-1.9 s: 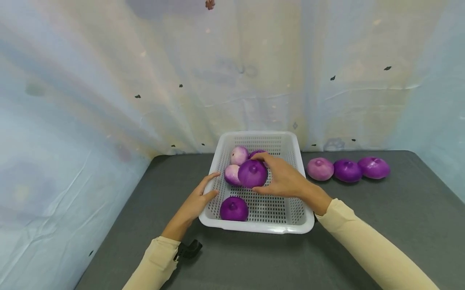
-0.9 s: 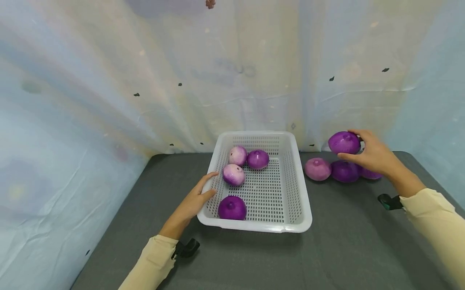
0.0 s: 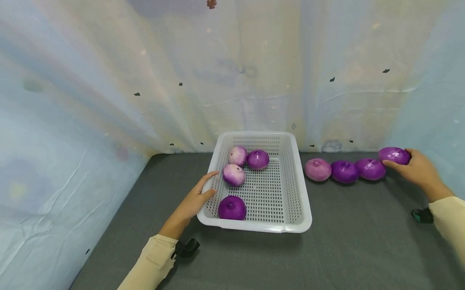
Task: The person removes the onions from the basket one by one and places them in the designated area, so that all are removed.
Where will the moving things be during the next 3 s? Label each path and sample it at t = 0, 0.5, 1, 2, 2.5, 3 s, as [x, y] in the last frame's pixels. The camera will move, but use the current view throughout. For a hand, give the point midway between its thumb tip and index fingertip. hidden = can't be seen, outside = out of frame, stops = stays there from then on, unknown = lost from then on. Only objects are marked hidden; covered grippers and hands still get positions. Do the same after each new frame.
large purple onion: [395, 157] [396, 166] [396, 166] stops
right hand: [398, 155] [399, 164] [400, 165] [370, 146] [325, 137] [296, 136]

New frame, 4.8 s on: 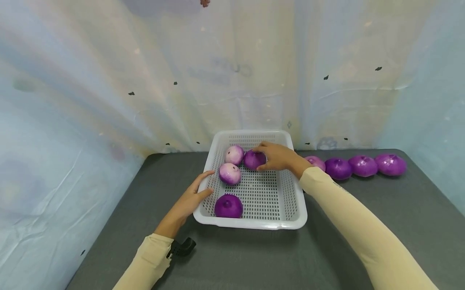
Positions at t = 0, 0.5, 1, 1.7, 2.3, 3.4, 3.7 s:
medium purple onion: [254, 160] [257, 166] [255, 171] [256, 173] [255, 172] [253, 164] [252, 160]
right hand: [251, 161] [253, 168] [253, 172] [253, 174] [252, 172] [249, 164] [248, 161]

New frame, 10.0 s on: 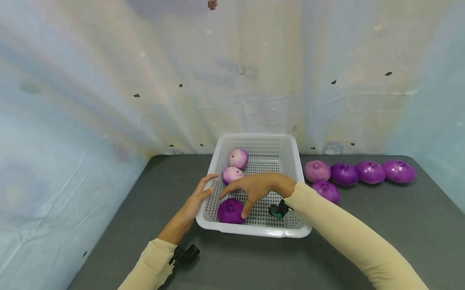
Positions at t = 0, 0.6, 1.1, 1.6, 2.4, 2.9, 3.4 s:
dark purple onion: [231, 212] [231, 212] [231, 212] [231, 211] [230, 185] [232, 175] [234, 162]
right hand: [227, 209] [228, 215] [227, 216] [226, 213] [226, 187] [227, 176] [229, 164]

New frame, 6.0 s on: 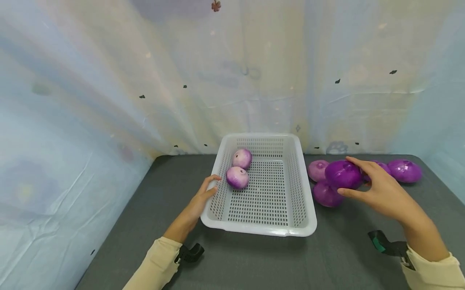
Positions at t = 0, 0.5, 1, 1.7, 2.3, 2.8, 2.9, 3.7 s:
dark purple onion: [344, 176] [362, 177] [361, 183] [359, 190] [358, 192] [358, 192] [358, 192] hidden
right hand: [340, 174] [358, 175] [357, 184] [355, 190] [354, 193] [354, 191] [354, 190] [277, 152]

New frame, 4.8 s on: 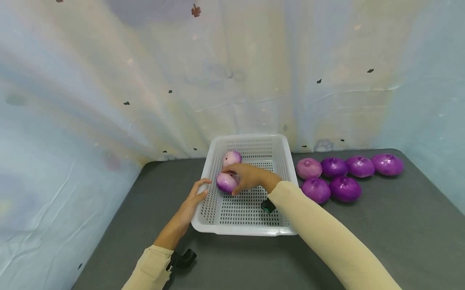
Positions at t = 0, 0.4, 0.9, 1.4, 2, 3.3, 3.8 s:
white and purple onion: hidden [229, 185] [229, 185] [229, 177] [229, 173] [229, 168] [229, 164]

